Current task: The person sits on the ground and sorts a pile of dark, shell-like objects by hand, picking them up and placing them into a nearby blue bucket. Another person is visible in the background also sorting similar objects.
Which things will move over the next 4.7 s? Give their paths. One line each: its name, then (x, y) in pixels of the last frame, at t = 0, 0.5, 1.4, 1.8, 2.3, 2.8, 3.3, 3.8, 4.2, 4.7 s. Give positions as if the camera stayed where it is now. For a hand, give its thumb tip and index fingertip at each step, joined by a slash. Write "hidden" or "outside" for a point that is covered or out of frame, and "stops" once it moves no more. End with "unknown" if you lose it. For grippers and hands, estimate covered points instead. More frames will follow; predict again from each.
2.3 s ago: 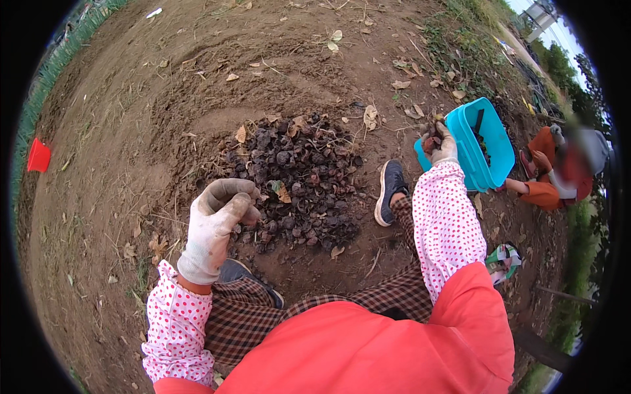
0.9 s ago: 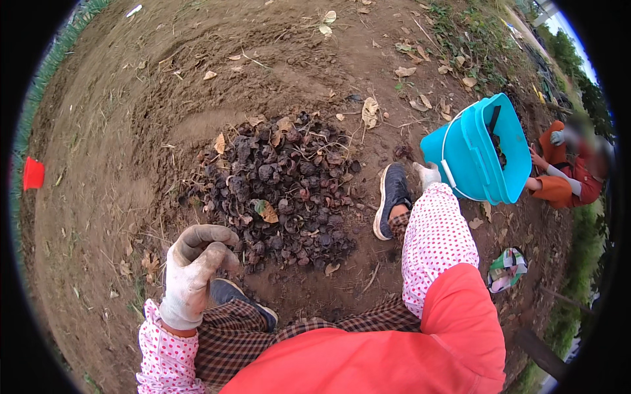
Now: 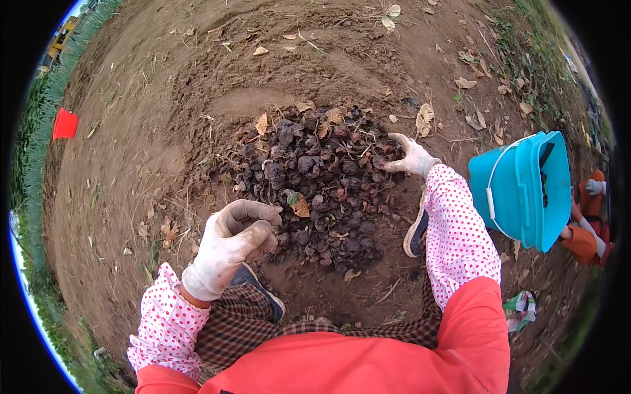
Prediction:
handful of brown husks and dry debris: (386, 155) (368, 181) (341, 226) (325, 245) (316, 266) (326, 282) (353, 240) (384, 227) (574, 182) hidden
long thin dry twig: hidden hidden (356, 152) (371, 153) (373, 164) (404, 179) (395, 172) (364, 177) stops
left hand: (265, 225)/(271, 212) (251, 243)/(258, 228) (242, 261)/(254, 239) (262, 258)/(268, 236) (272, 244)/(275, 232) (263, 245)/(266, 237) (268, 245)/(270, 236) (268, 250)/(269, 242) (267, 257)/(269, 251) (274, 278)/(271, 262)
right hand: (387, 169)/(392, 138) (357, 191)/(379, 169) (353, 217)/(342, 201) (348, 252)/(330, 205) (341, 285)/(317, 214) (377, 301)/(333, 229) (390, 242)/(354, 209) (408, 216)/(398, 211) (589, 190)/(577, 178) (451, 220)/(453, 214)

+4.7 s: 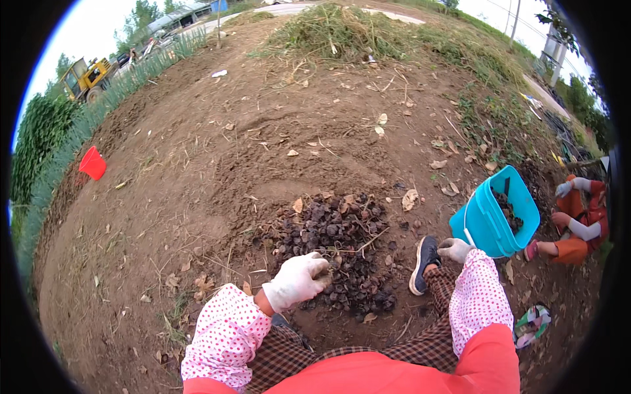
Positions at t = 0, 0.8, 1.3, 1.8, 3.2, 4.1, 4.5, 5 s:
left hand: (329, 280)/(326, 270) (309, 294)/(309, 283) (299, 298)/(300, 288) (312, 277)/(312, 263) (339, 291)/(322, 292) (321, 306)/(309, 303) (330, 283)/(327, 279) (295, 282)/(292, 283)
right hand: (438, 252)/(440, 251) (368, 302)/(395, 288) (354, 287)/(370, 278) (377, 283)/(391, 274) (359, 283)/(376, 286) (360, 317)/(379, 308) (334, 291)/(337, 283) (355, 292)/(365, 290)

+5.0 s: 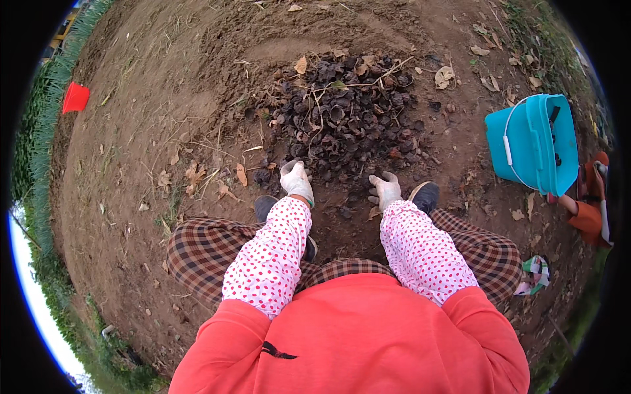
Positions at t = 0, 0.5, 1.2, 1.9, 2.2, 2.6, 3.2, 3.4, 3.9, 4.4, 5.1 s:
long thin dry twig: (392, 70) (392, 70) (392, 70) (392, 70) (392, 70) (392, 70) (392, 70) (392, 70) (365, 100) (276, 392) (406, 383)
second handful of dark husks: hidden hidden (358, 168) (384, 144) (408, 133) (409, 139) (566, 125) hidden hidden hidden hidden
left hand: (299, 160)/(295, 160) (325, 153)/(314, 146) (358, 179)/(355, 158) (252, 106)/(253, 78) (222, 103)/(221, 94) (262, 120)/(261, 101) (260, 156)/(263, 133) (281, 156)/(283, 136) (285, 159)/(285, 133) (299, 182)/(294, 173) (315, 211)/(318, 195)
right hand: (370, 177)/(381, 174) (357, 140)/(362, 147) (363, 148)/(355, 151) (398, 128)/(391, 125) (425, 122)/(414, 114) (422, 133)/(416, 129) (576, 141)/(565, 145) (524, 142)/(518, 145) (350, 140)/(346, 142) (270, 223)/(262, 210) (276, 252)/(272, 239)

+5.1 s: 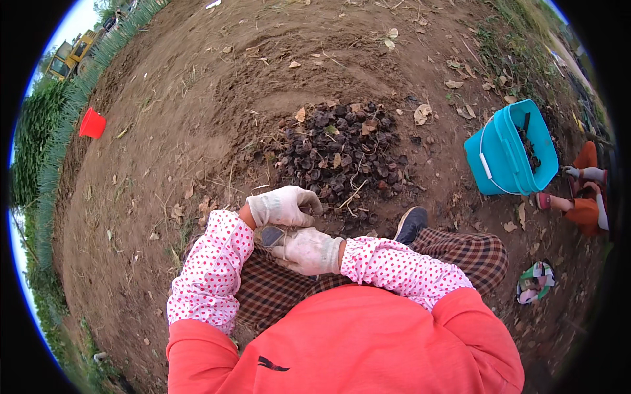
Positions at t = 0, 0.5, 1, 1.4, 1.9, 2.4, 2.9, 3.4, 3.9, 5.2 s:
third handful of dark husks: hidden hidden hidden hidden hidden hidden hidden (334, 210) (342, 209) (374, 176)
left hand: (314, 223)/(317, 213) (133, 165)/(141, 163) (260, 179)/(240, 175) (281, 216)/(259, 198) (317, 229)/(304, 207) (299, 194)/(287, 188) (319, 209)/(305, 191) (319, 191)/(313, 190) (335, 198)/(331, 195) (324, 194)/(324, 171)
right hand: (281, 261)/(278, 251) (320, 245)/(323, 236) (364, 226)/(377, 217) (361, 234)/(375, 214) (341, 245)/(358, 233) (369, 218)/(381, 203) (365, 226)/(378, 209) (348, 193)/(359, 199) (350, 191)/(346, 200) (384, 162)/(380, 160)

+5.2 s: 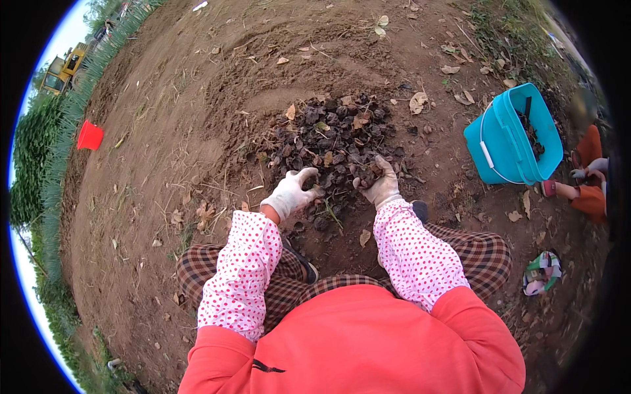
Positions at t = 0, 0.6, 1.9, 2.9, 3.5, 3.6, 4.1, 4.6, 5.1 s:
third handful of dark husks: (368, 172) (535, 106) hidden hidden hidden hidden hidden hidden hidden
left hand: (316, 194)/(315, 170) (230, 204)/(230, 189) (249, 197)/(251, 178) (239, 200)/(240, 182) (236, 200)/(239, 180) (236, 200)/(240, 179) (239, 200)/(242, 179) stops
right hand: (377, 156)/(373, 154) (556, 105)/(542, 104) (310, 254)/(312, 236) (305, 250)/(304, 246) (299, 216)/(292, 213) (308, 211)/(305, 209) (302, 221)/(296, 213) (306, 179)/(306, 175) (292, 175)/(294, 166)

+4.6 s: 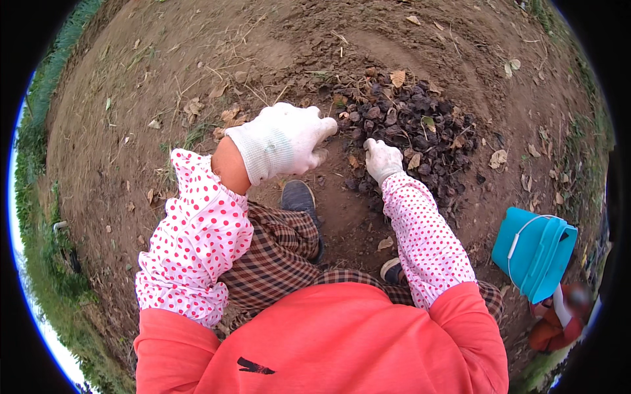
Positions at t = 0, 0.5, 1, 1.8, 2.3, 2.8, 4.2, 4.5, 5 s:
fourth handful of dark husks: hidden hidden hidden hidden hidden (376, 151) (410, 151) (438, 155) (438, 171)
left hand: (311, 155)/(324, 131) (314, 158)/(324, 133) (320, 157)/(330, 129) (403, 140)/(418, 121) (367, 200)/(364, 158) (341, 168)/(346, 133) (376, 166)/(389, 116) (429, 194)/(437, 125) (418, 188)/(427, 155)
right hand: (367, 152)/(370, 147) (359, 140)/(366, 132) (372, 127)/(377, 116) (405, 152)/(411, 124) (371, 164)/(353, 153) (376, 133)/(377, 129) (420, 134)/(419, 129) (454, 145)/(450, 132) (458, 160)/(457, 150)

